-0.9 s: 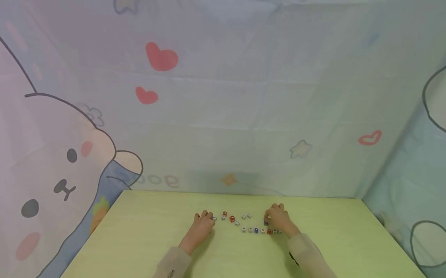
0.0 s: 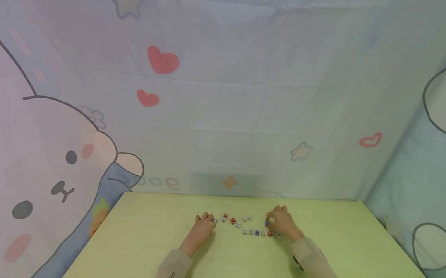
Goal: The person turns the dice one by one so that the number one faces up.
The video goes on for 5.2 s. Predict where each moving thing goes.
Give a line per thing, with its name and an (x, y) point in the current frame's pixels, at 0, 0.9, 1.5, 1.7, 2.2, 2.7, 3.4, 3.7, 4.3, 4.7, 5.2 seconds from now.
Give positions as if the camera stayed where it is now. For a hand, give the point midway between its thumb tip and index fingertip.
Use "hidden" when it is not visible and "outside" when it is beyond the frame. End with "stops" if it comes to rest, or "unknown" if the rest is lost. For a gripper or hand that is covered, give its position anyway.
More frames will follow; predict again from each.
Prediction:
blue die: (268, 224) (286, 231) stops
large red die: hidden hidden hidden hidden hidden (211, 227) (216, 236) stops
left hand: (211, 224) (211, 224) (211, 224) (211, 224) (210, 225) (209, 226) (216, 231) (215, 231) (215, 231) stops
right hand: (263, 219) (281, 226) stops

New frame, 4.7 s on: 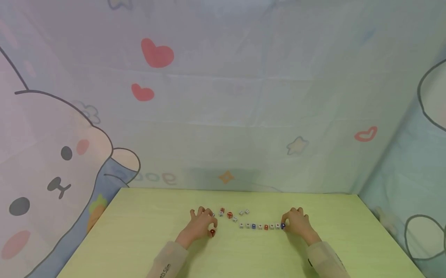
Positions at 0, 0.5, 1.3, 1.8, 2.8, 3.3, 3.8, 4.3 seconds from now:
large red die: (213, 232) (214, 232) (233, 225) stops
left hand: (214, 226) (214, 228) (230, 219) (234, 220) (208, 217) (210, 217) (211, 220) (212, 221)

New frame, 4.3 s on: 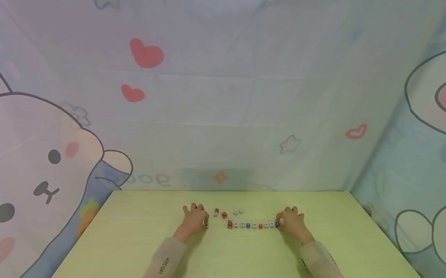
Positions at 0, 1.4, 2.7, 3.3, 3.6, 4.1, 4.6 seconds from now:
white die: (206, 225) (223, 225) stops
white die: (230, 220) (228, 218) (213, 223) (214, 227) (213, 226) (215, 226) (217, 224)
left hand: (207, 222) (228, 210) (213, 217) (212, 222) (212, 222) (215, 221) (216, 220)

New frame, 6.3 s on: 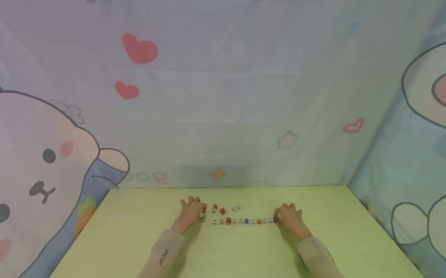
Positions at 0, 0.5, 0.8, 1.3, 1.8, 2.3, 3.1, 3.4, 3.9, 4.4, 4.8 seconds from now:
white die: (203, 217) (204, 219) (203, 218) (204, 220) (202, 221) (204, 222) (210, 229) (215, 230) stops
left hand: (203, 212) (204, 214) (204, 215) (205, 216) (203, 217) (203, 217) (210, 224) (214, 225) (215, 224) (212, 205) (213, 206)

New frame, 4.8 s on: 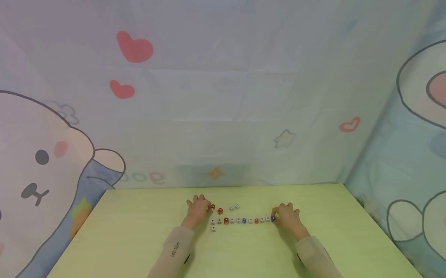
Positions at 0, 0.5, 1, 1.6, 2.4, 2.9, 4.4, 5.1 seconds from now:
white die: (210, 211) (209, 214) (208, 214) (208, 216) (216, 217) (223, 225) (220, 228) (220, 228)
left hand: (211, 206) (207, 211) (210, 208) (211, 211) (217, 213) (221, 221) (220, 207) (220, 210)

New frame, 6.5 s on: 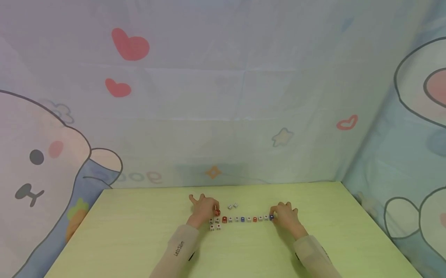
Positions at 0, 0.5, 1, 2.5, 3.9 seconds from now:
large red die: (217, 212) (215, 214) (215, 214) (225, 227) (225, 226)
left hand: (216, 207) (213, 207) (215, 208) (223, 215) (211, 210)

